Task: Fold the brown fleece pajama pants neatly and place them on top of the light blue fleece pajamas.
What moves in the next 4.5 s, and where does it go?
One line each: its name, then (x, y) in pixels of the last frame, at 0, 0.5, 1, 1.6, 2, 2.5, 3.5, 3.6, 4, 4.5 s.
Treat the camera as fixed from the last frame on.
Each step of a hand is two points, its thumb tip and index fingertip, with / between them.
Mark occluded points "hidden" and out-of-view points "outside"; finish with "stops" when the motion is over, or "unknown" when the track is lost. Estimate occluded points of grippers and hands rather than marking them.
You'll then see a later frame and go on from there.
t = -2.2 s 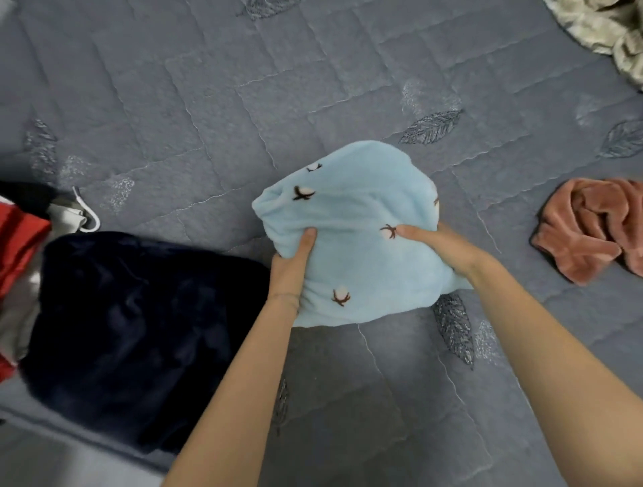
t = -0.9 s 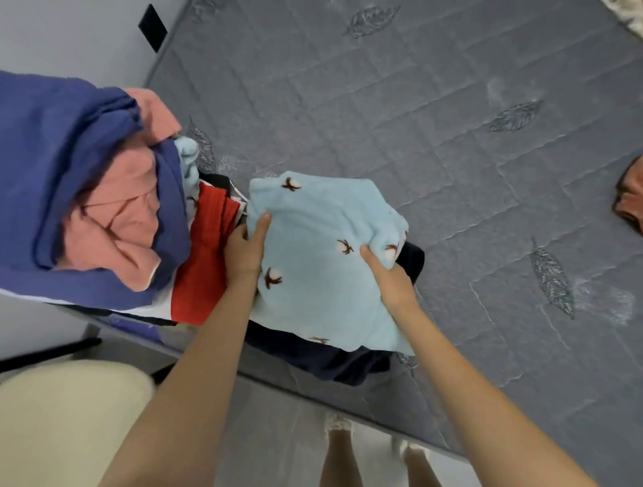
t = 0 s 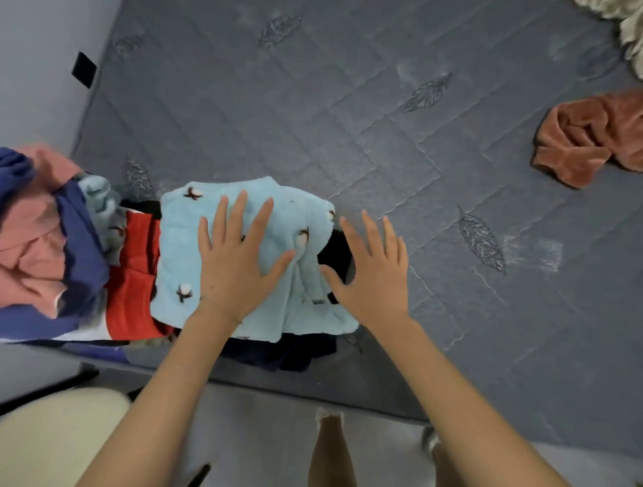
brown fleece pajama pants: (591, 136) (591, 136) (591, 136) (591, 136) outside outside outside outside outside outside
left hand: (289, 248)/(267, 203) (624, 316)/(569, 256) outside outside outside outside outside/(616, 232) outside/(622, 236) outside outside/(634, 247)
right hand: (323, 262)/(345, 223) outside outside outside outside outside (571, 305)/(592, 309) (590, 301)/(587, 298) outside outside

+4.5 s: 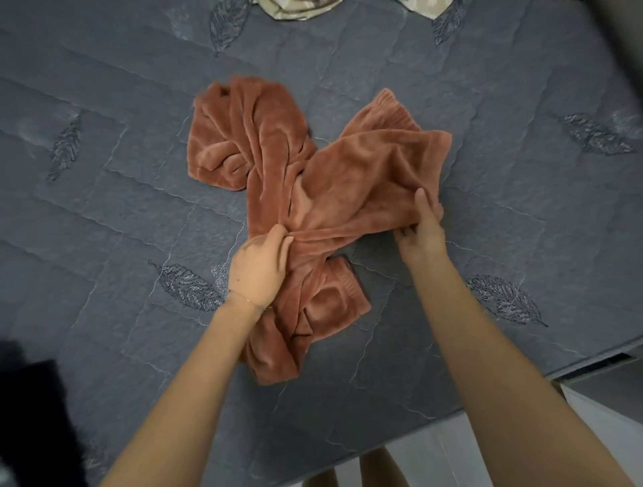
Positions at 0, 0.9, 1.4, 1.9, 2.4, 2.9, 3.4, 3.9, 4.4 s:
brown fleece pajama pants: (311, 211) (203, 306) outside hidden hidden hidden hidden hidden hidden
left hand: (290, 236)/(281, 245) (119, 260)/(115, 253) unknown
right hand: (410, 190)/(416, 199) (208, 292)/(192, 241) outside unknown

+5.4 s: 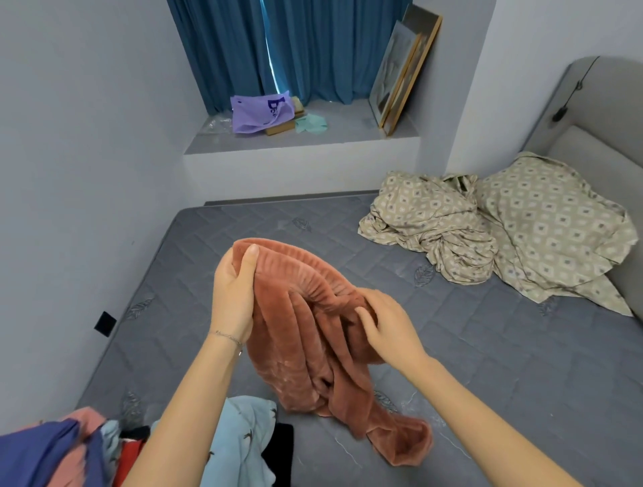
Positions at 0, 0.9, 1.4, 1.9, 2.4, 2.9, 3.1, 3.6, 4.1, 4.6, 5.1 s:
brown fleece pajama pants: (316, 346) (350, 367) (379, 360) (365, 330) (346, 339) (422, 420) (436, 433) (440, 423) (442, 424) (439, 430) (439, 430)
left hand: (253, 244)/(268, 249) (309, 305)/(318, 302) (372, 350)/(386, 335) (347, 322)/(345, 280) (295, 302)/(308, 282) (434, 373)/(420, 363) (452, 391)/(449, 384) (502, 451)/(484, 422) (452, 444)/(441, 445) (443, 485)/(440, 473) (358, 430)/(355, 409)
right hand: (357, 308)/(349, 294) (353, 290)/(360, 308) (349, 280)/(357, 288) (366, 265)/(347, 241) (431, 281)/(415, 272) (539, 396)/(539, 392) (553, 400)/(554, 393) (546, 424)/(564, 403) (504, 444)/(504, 426) outside/(498, 465) (393, 429)/(405, 409)

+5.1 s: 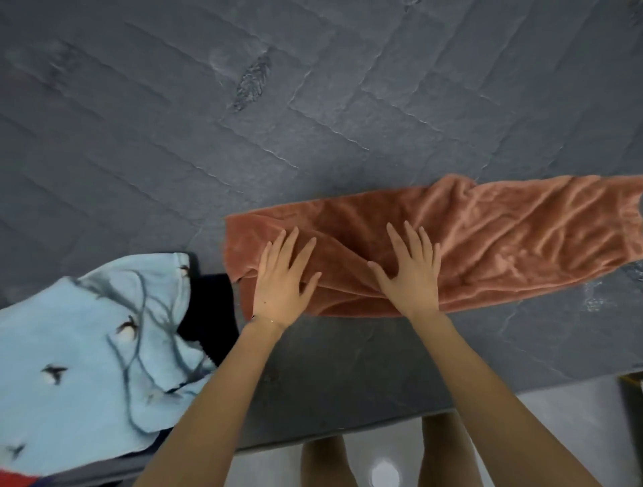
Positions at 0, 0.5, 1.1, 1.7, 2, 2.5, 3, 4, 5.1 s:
brown fleece pajama pants: (442, 246) (411, 251) (401, 254) (427, 252) (433, 254) (398, 258) (402, 256) (391, 257) (365, 270)
left hand: (315, 272)/(309, 243) (248, 226)/(252, 215) (259, 274)/(263, 266) (287, 291)/(304, 250) (285, 274)/(269, 270) (206, 249)/(188, 264) (261, 274)/(254, 260) (235, 244)/(221, 234) (182, 259)/(173, 255)
right hand: (371, 262)/(390, 227) (300, 228)/(315, 198) (308, 275)/(310, 275) (364, 297)/(354, 305) (368, 265)/(351, 263) (325, 254)/(322, 231) (326, 259)/(330, 248) (241, 278)/(246, 260) (191, 261)/(171, 263)

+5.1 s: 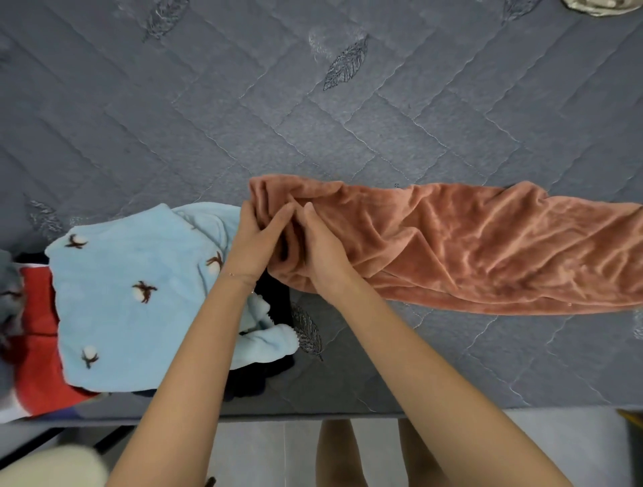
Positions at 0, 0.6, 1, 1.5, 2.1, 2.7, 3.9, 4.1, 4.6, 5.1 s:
brown fleece pajama pants: (452, 249) (443, 244) (447, 240) (454, 248) (467, 250) (467, 250) (459, 251) (448, 251) (385, 253) (410, 249)
left hand: (288, 205)/(276, 201) (229, 198)/(226, 198) (248, 185)/(239, 180) (345, 257)/(351, 237) (430, 271)/(416, 236) (608, 264)/(600, 229) (532, 226)/(525, 201) (474, 218)/(475, 194) (331, 220)/(351, 200) (348, 220)/(348, 207)
right hand: (298, 207)/(273, 208) (337, 247)/(359, 213) (395, 280)/(399, 261) (397, 296)/(397, 298) (466, 253)/(463, 237) outside (574, 207)/(582, 180) (516, 203)/(501, 171) (453, 229)/(451, 210) (505, 214)/(527, 215)

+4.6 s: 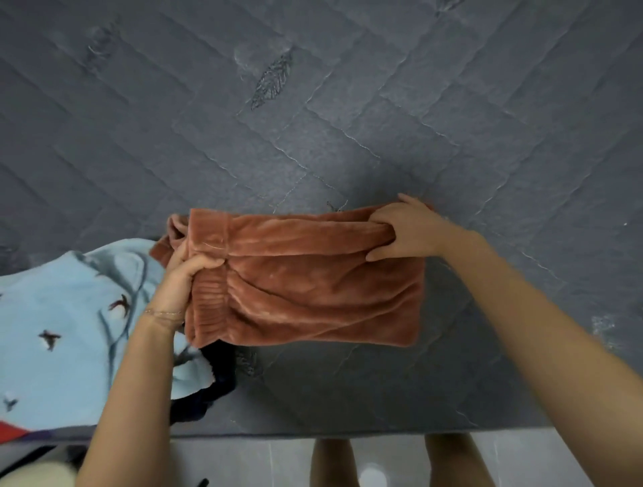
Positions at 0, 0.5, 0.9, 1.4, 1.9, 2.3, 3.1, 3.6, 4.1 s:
brown fleece pajama pants: (306, 279) (338, 271) (421, 264) (407, 257) (385, 253) (389, 251) (401, 245) (345, 234) (302, 225)
left hand: (220, 261)/(229, 243) (258, 251)/(256, 238) (358, 232)/(356, 227) (310, 216)/(311, 201) (279, 214)/(273, 210) (361, 245)/(350, 211) (451, 270)/(437, 241) (359, 245)/(338, 216) (278, 236)/(268, 200)
right hand: (361, 255)/(368, 233) (421, 235)/(450, 233) (535, 222)/(579, 227) (495, 222)/(513, 213) (450, 223)/(475, 175) (424, 243)/(439, 210) (484, 225)/(484, 222) (369, 203)/(358, 199) (315, 210)/(316, 180)

